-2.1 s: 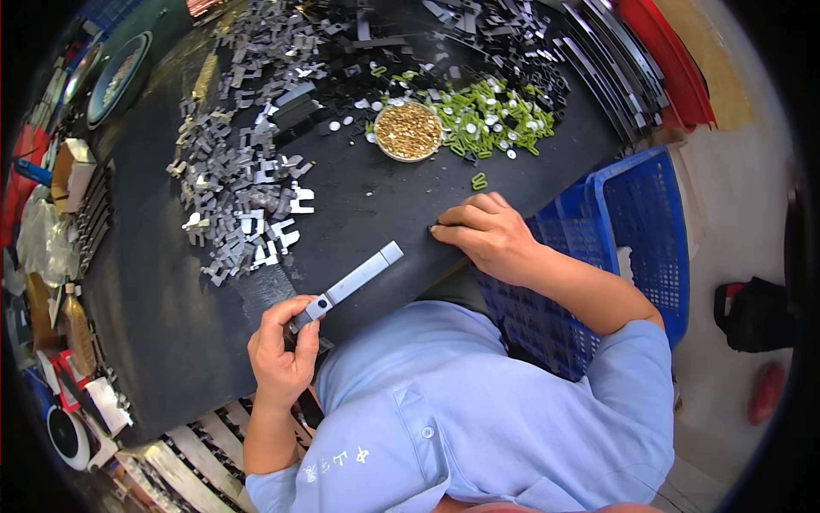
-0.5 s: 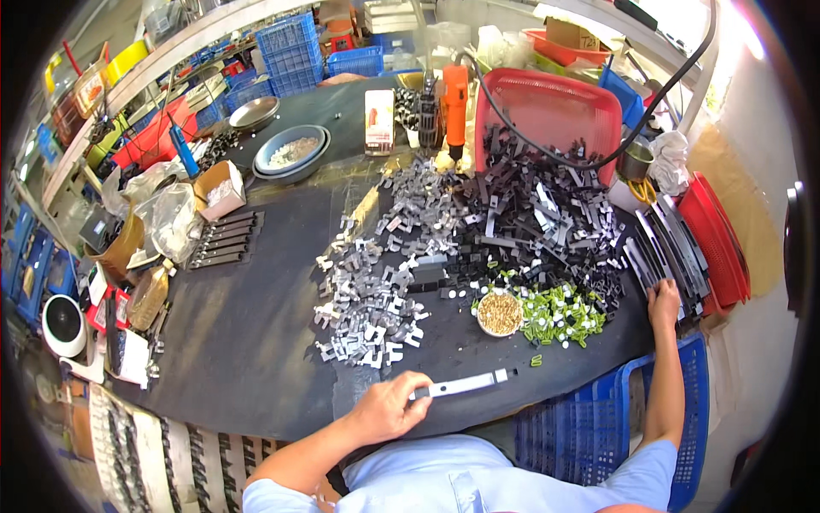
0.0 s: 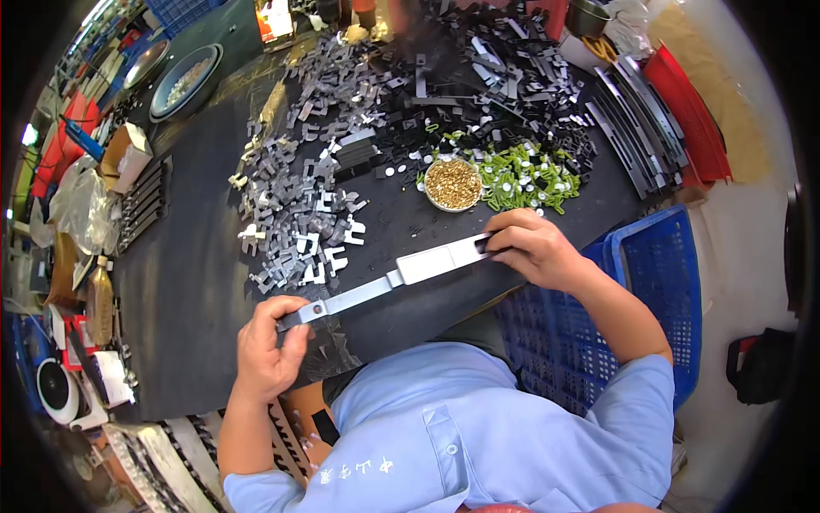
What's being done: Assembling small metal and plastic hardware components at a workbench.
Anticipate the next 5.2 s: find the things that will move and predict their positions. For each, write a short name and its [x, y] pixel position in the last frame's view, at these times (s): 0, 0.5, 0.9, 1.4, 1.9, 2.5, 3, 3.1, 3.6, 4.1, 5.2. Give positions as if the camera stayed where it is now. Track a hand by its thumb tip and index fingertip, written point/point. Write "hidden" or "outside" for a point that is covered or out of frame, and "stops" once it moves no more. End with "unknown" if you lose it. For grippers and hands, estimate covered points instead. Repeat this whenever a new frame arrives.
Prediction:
flat metal latch strip with hole: [346, 300] [334, 315] [336, 331] [345, 332] [340, 318] [353, 313] [337, 316] [338, 313] [336, 316] [345, 315] [345, 311]
long slotted metal housing: [461, 253] [445, 283] [460, 278] [479, 281] [443, 283] [418, 295] [417, 291] [417, 287] [423, 288] [416, 295] [424, 294]
left hand: [303, 323]/[299, 308] [298, 337]/[293, 320] [293, 352]/[289, 339] [316, 352]/[314, 334] [317, 332]/[314, 320] [331, 328]/[324, 314] [316, 331]/[311, 319] [310, 329]/[306, 315] [311, 329]/[308, 318] [322, 332]/[318, 317] [324, 327]/[318, 310]
right hand: [497, 259]/[493, 248] [460, 297]/[442, 264] [380, 331]/[345, 314] [389, 344]/[363, 317] [540, 210]/[547, 213] [468, 260]/[469, 255] [458, 270]/[459, 266] [459, 262]/[456, 261] [455, 285]/[452, 280] [459, 280]/[444, 283] [485, 284]/[461, 250]

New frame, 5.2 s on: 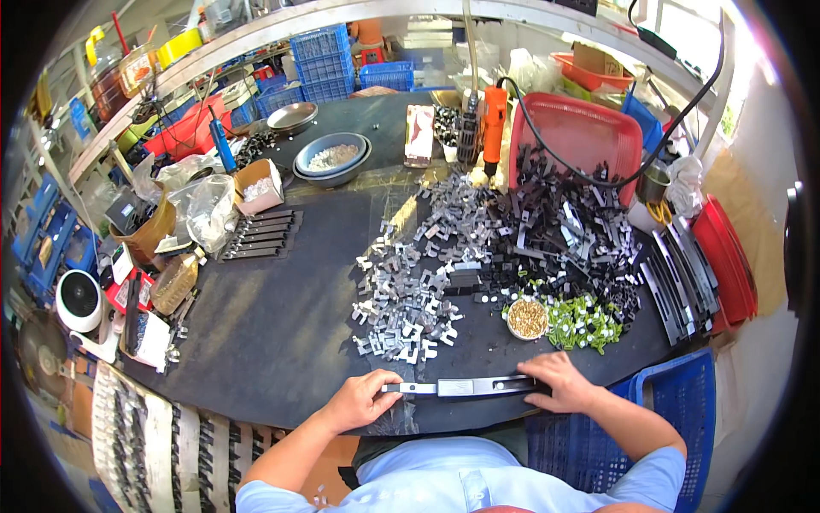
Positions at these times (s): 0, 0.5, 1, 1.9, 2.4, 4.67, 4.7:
long slotted metal housing: [492, 385] [437, 383] [448, 385] [480, 356] [658, 378] [523, 346] [524, 344]
left hand: [398, 395]/[399, 381] [386, 382]/[393, 368] [406, 386]/[410, 373] [436, 328]/[479, 331] [513, 410]/[531, 335] [477, 400]/[479, 368] [477, 400]/[479, 368]
right hand: [530, 398]/[520, 367] [485, 409]/[462, 389] [489, 417]/[485, 398] [502, 395]/[504, 391] [577, 377]/[590, 356] [484, 386]/[484, 382] [485, 386]/[484, 382]

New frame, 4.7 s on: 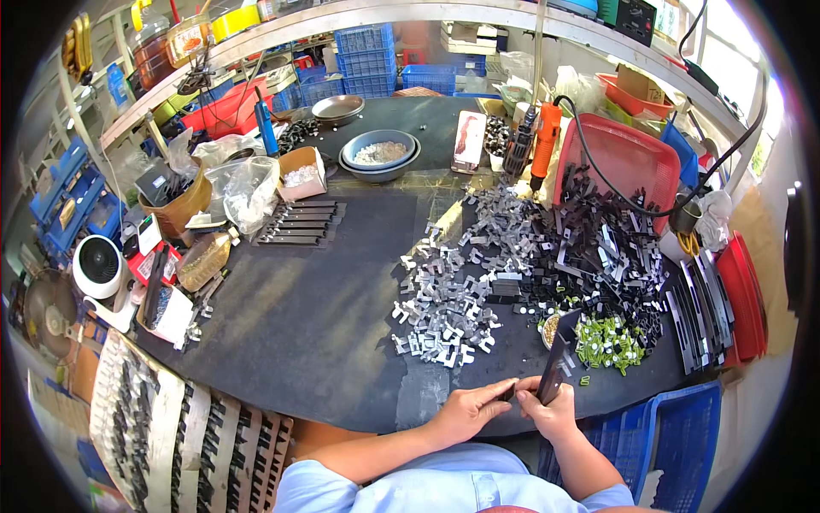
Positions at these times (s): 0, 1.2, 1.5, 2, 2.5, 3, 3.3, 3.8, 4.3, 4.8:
long slotted metal housing: [557, 359] [565, 374] [575, 371] [577, 365] [573, 364] [550, 412] [549, 402] [548, 401] [522, 409] [423, 397]
left hand: [507, 410]/[513, 379] [502, 417]/[516, 388] [506, 419]/[521, 389] [503, 408]/[516, 380] [499, 420]/[515, 394] [461, 421]/[462, 391] [472, 417]/[485, 405] [480, 422]/[491, 411] [470, 426]/[489, 411] [423, 424]/[432, 410]
right hand: [515, 396]/[515, 393] [514, 411]/[513, 403] [520, 414]/[519, 410] [517, 403]/[518, 401] [522, 409]/[519, 403] [547, 438]/[550, 405] [542, 425]/[535, 400] [545, 421]/[536, 399] [545, 429]/[525, 422] [464, 429]/[465, 431]

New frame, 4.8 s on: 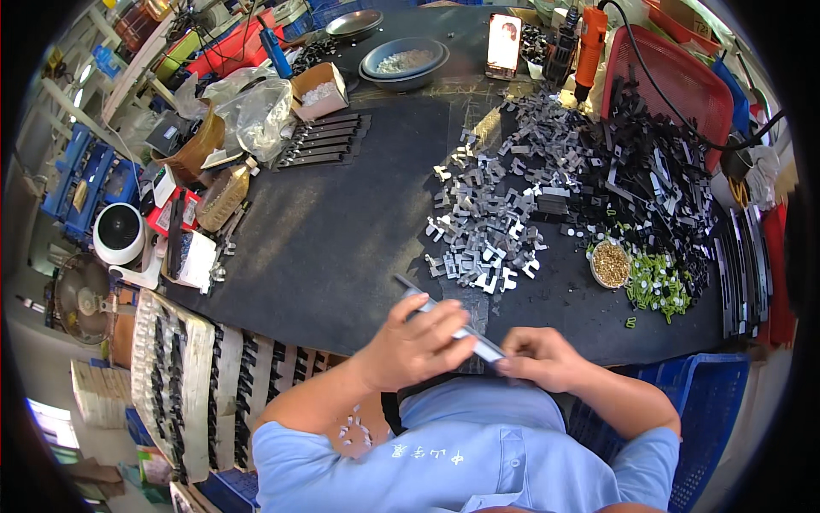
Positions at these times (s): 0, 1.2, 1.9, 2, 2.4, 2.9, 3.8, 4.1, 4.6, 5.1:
long slotted metal housing: [455, 327] [314, 165] stops
left hand: [456, 355]/[466, 340] [468, 303]/[476, 282] [516, 360]/[519, 338] [525, 368]/[525, 348] [517, 344]/[525, 329] [502, 355]/[506, 339] [512, 346]/[514, 333] [521, 344]/[519, 335] [523, 342]/[526, 326] [522, 344]/[527, 331]
right hand: [500, 364]/[501, 366] [633, 238]/[638, 236] [542, 361]/[546, 354] [537, 363]/[540, 359] [580, 309]/[582, 304] [544, 301]/[549, 299] [540, 305]/[543, 300] [536, 341]/[539, 335] [544, 334]/[546, 332] [534, 345]/[536, 340]

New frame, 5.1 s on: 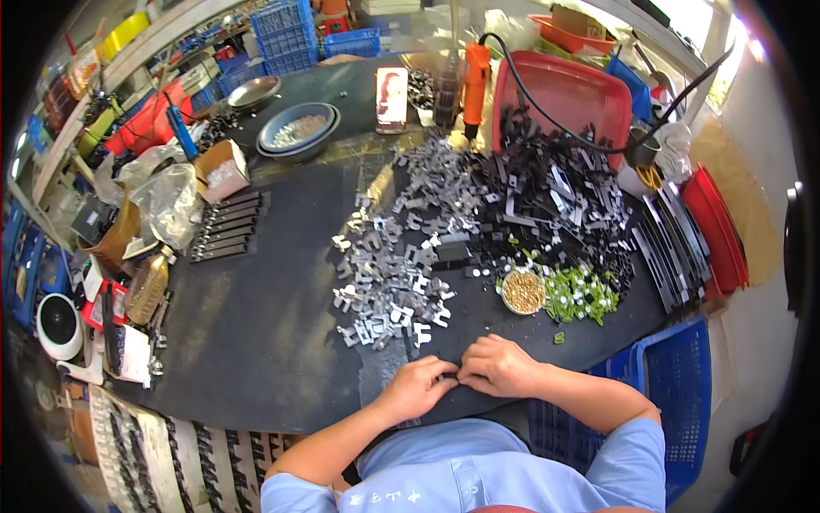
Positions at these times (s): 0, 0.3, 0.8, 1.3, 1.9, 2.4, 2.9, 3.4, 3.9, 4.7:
small black and silver latch piece: [451, 377] [451, 378] [459, 376] [465, 374] [451, 368] [468, 380] [473, 357] [476, 346] [474, 354] [477, 386]
left hand: [454, 384]/[456, 370] [461, 385]/[459, 371] [466, 381]/[456, 370] [470, 383]/[457, 373] [454, 379]/[451, 366] [472, 388]/[475, 375] [468, 362]/[472, 347] [465, 352]/[470, 339] [464, 354]/[473, 343] [471, 395]/[467, 371]
right hand: [466, 382]/[466, 377] [467, 380]/[470, 373] [470, 376]/[468, 370] [473, 370]/[478, 366] [497, 352]/[491, 340] [523, 300]/[527, 297] [523, 290]/[525, 286] [528, 284]/[533, 282] [476, 352]/[474, 346] [480, 379]/[475, 372]

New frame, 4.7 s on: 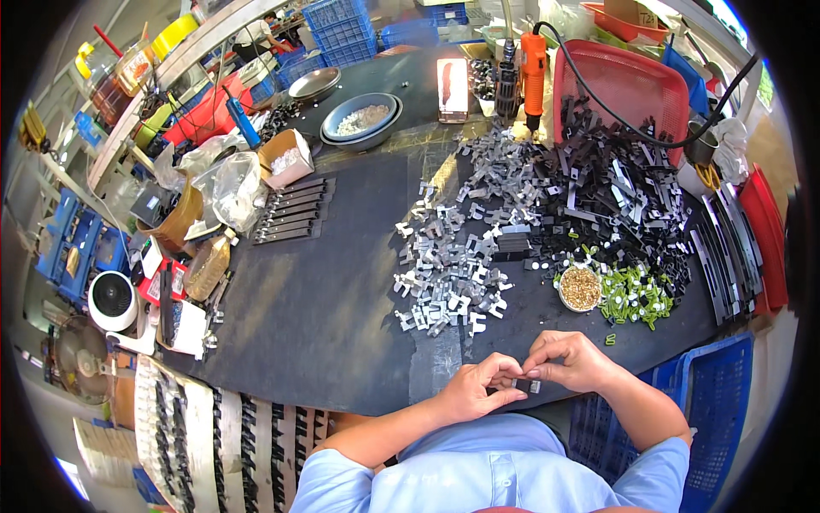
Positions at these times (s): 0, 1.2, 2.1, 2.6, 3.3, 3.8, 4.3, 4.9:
small black and silver latch piece: [525, 383] [510, 400] [524, 412] [500, 409] [518, 414] [521, 400] [527, 384] [519, 380]
flat black metal strip: hidden hidden hidden hidden hidden hidden [635, 233] [558, 373]
left hand: [519, 392]/[518, 367] [502, 406]/[512, 391] [515, 419]/[528, 402] [491, 417]/[502, 401] [517, 425]/[521, 402] [512, 408]/[513, 376] [522, 390]/[529, 376] [514, 390]/[523, 370]
right hand: [529, 377]/[525, 369] [552, 400]/[556, 395] [554, 393]/[557, 388] [557, 388]/[563, 383] [537, 405]/[536, 401] [542, 402]/[530, 390] [641, 251]/[642, 237] [574, 374]/[576, 369]

